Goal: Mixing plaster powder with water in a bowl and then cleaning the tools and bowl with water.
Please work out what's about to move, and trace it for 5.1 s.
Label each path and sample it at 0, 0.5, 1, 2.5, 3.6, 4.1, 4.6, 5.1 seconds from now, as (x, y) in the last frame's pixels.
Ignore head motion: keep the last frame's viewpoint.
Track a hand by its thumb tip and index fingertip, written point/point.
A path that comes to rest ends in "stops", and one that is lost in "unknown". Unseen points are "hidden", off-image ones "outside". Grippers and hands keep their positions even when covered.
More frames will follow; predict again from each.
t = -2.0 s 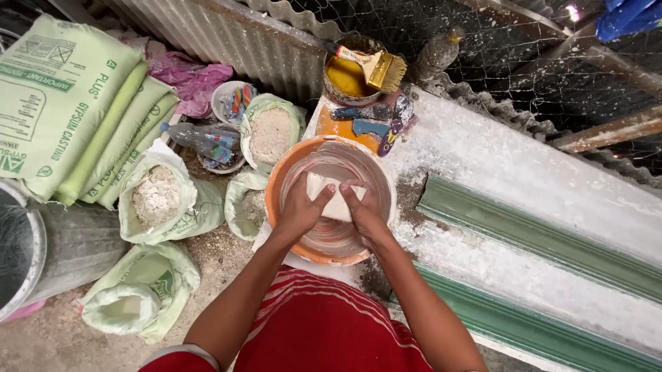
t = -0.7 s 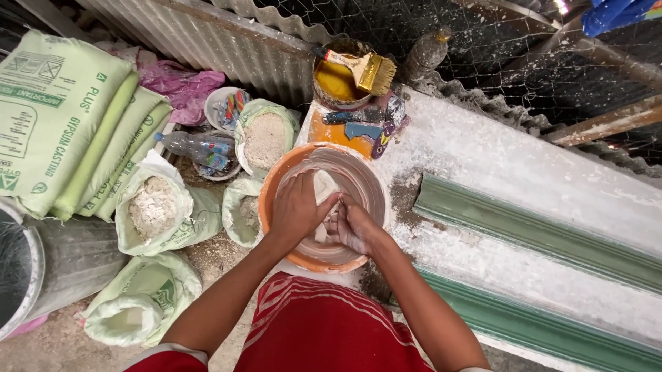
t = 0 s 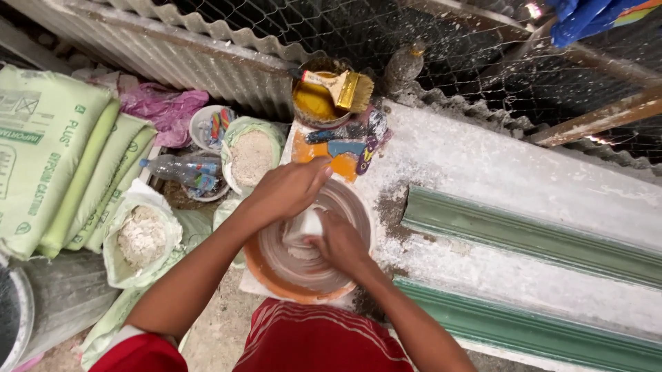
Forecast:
orange plastic bucket: (308, 238) (308, 238) (308, 238) (308, 238) (312, 229) (313, 229) (315, 235) (339, 252)
small white plastic container: (305, 226) (307, 226) (307, 206) (309, 212) (361, 160) (367, 184) stops
putty knife with purple and yellow handle: (371, 141) (376, 131) (278, 157) (192, 212) hidden hidden hidden hidden
left hand: (329, 171)/(334, 168) (364, 166)/(364, 165) (273, 218)/(263, 190) (219, 261)/(207, 239) (271, 183)/(280, 182) (247, 208)/(257, 198) (242, 231)/(258, 223) (229, 248)/(246, 240)
right hand: (302, 243)/(314, 213) (304, 239)/(310, 218) (310, 220)/(327, 200) (315, 232)/(330, 183) (389, 154)/(377, 161) (385, 195)/(378, 209) (383, 215)/(379, 220) (370, 204)/(353, 207)

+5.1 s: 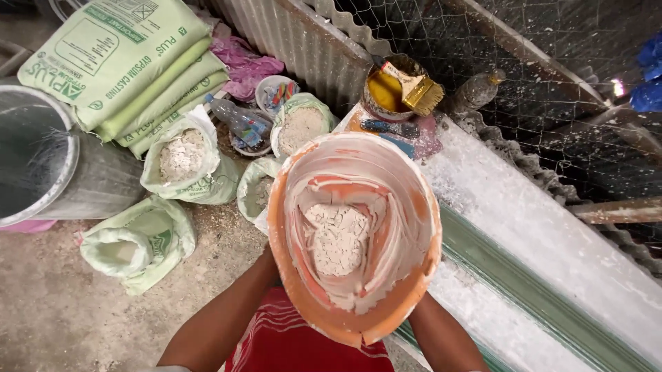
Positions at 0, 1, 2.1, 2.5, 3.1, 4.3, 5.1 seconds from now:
orange plastic bucket: (354, 236) (295, 214) (298, 224) (298, 221) (293, 224) (316, 206) (288, 178)
putty knife with purple and yellow handle: hidden (356, 162) (356, 162) (356, 162) (356, 162) (263, 127) (299, 173)
left hand: (263, 189)/(278, 190) (257, 184)/(271, 165) (323, 175)/(325, 169) (315, 164)/(319, 160) (287, 171)/(290, 158) (267, 155)/(260, 149) (293, 205)/(291, 211)
right hand: (401, 201)/(383, 202) (347, 190)/(354, 174) (338, 180)/(338, 167) (337, 169)/(336, 167) (322, 199)/(336, 204) (358, 190)/(367, 176) (287, 140)/(286, 126)

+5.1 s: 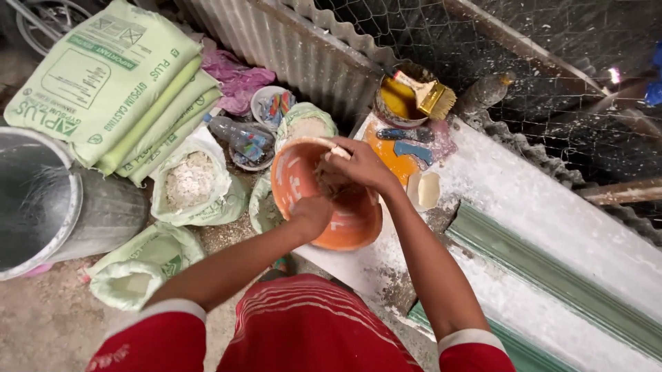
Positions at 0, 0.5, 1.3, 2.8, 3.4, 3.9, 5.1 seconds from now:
putty knife with purple and yellow handle: (325, 184) hidden hidden hidden (310, 176) (301, 217) (299, 232)
left hand: (320, 216)/(318, 222) (317, 201)/(314, 206) (312, 190)/(311, 196) (325, 212)/(324, 219) (300, 192)/(305, 181) (292, 229)/(289, 228) (284, 245)/(286, 235)
right hand: (326, 158)/(321, 144) (319, 153)/(314, 140) (314, 156)/(311, 144) (330, 172)/(326, 161) (336, 171)/(331, 155) (339, 164)/(334, 149) (350, 157)/(338, 145)

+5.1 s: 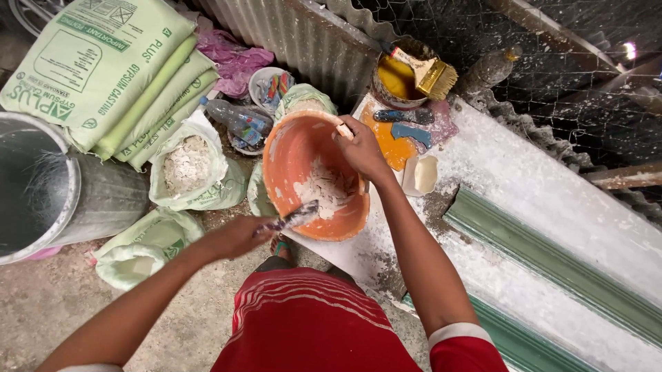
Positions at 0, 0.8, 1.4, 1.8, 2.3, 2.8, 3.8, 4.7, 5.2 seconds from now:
orange plastic bucket: (316, 176) (317, 184) (324, 177) (331, 184) (330, 188) (335, 191) (312, 177) (348, 187) (376, 232)
putty knife with purple and yellow handle: (290, 219) (299, 141) (302, 138) (356, 196) (362, 207) (356, 194) (313, 199) (274, 167) (365, 141)
left hand: (274, 233)/(277, 223) (271, 142)/(287, 134) (274, 148)/(285, 138) (359, 216)/(357, 213) (361, 224)/(357, 227) (359, 190)/(364, 200) (288, 227)/(291, 213) (263, 183)/(263, 175) (329, 198)/(338, 186)
right hand: (340, 142)/(329, 130) (317, 139)/(309, 132) (324, 128)/(325, 123) (352, 148)/(353, 141) (361, 155)/(363, 152) (370, 162)/(372, 156) (332, 147)/(331, 137) (383, 181)/(393, 160) (414, 250)/(447, 234)

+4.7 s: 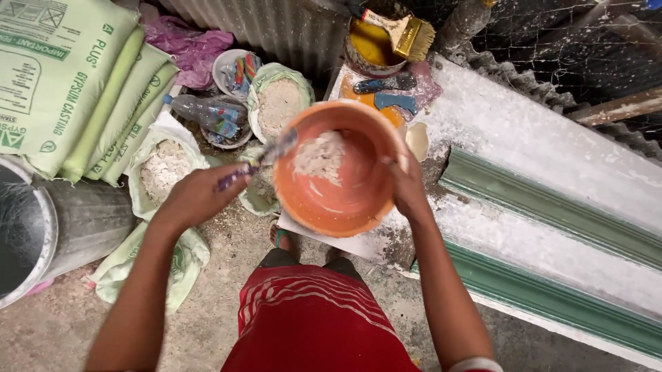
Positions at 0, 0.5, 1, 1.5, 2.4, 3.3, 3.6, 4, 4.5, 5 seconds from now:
orange plastic bucket: (339, 168) (375, 208) (191, 226) (257, 185) (363, 187) (364, 172) (370, 169) (367, 166) (368, 170) (333, 177)
putty knife with purple and yellow handle: (259, 162) (316, 135) (364, 113) stops
wide paintbrush with wooden handle: (403, 33) (403, 33) (403, 33) (403, 33) (403, 33) (402, 32) (406, 6) (394, 12) (340, 16) (332, 193)
left hand: (250, 181)/(248, 170) (321, 181)/(328, 167) (134, 234)/(143, 232) (226, 160)/(224, 169) (320, 157)/(325, 157) (394, 23)/(387, 29) outside (404, 9)/(400, 18) (337, 9)/outside (330, 174)/(326, 182)
right hand: (376, 156)/(382, 132) (418, 222)/(447, 199) (240, 231)/(248, 216) (270, 210)/(259, 212) (403, 222)/(420, 188) (413, 169)/(412, 151) (416, 169)/(408, 153) (415, 165)/(414, 146) (413, 158)/(408, 171) (378, 212)/(385, 171)

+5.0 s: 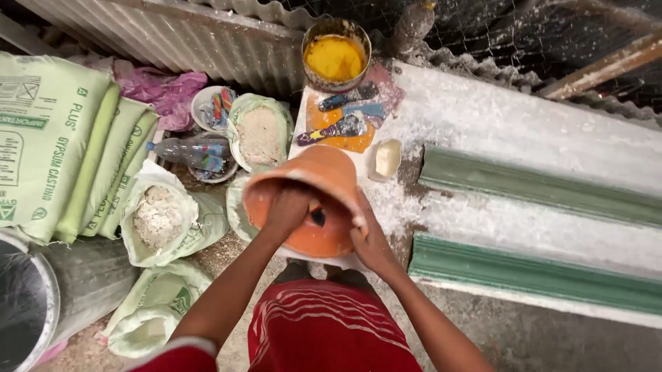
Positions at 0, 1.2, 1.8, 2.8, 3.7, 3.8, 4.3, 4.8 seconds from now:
orange plastic bucket: (306, 202) (318, 220) (302, 211) (300, 206) (304, 212) (303, 221) (315, 234) (292, 249)
wide paintbrush with wooden handle: (317, 214) (323, 232) (294, 250) (307, 259) (304, 247) (305, 243) (326, 225) hidden
left hand: (310, 195)/(308, 204) (317, 221)/(313, 221) (322, 259)/(312, 261) (322, 263)/(323, 254) (320, 249)/(317, 237) (351, 256)/(341, 241) (334, 246)/(332, 237) (313, 215)/(305, 214)
right hand: (357, 229)/(358, 186) (356, 266)/(364, 213) (327, 260)/(350, 224) (326, 269)/(331, 244) (329, 252)/(353, 222) (330, 247)/(353, 213) (357, 195)/(353, 178) (303, 215)/(300, 197)

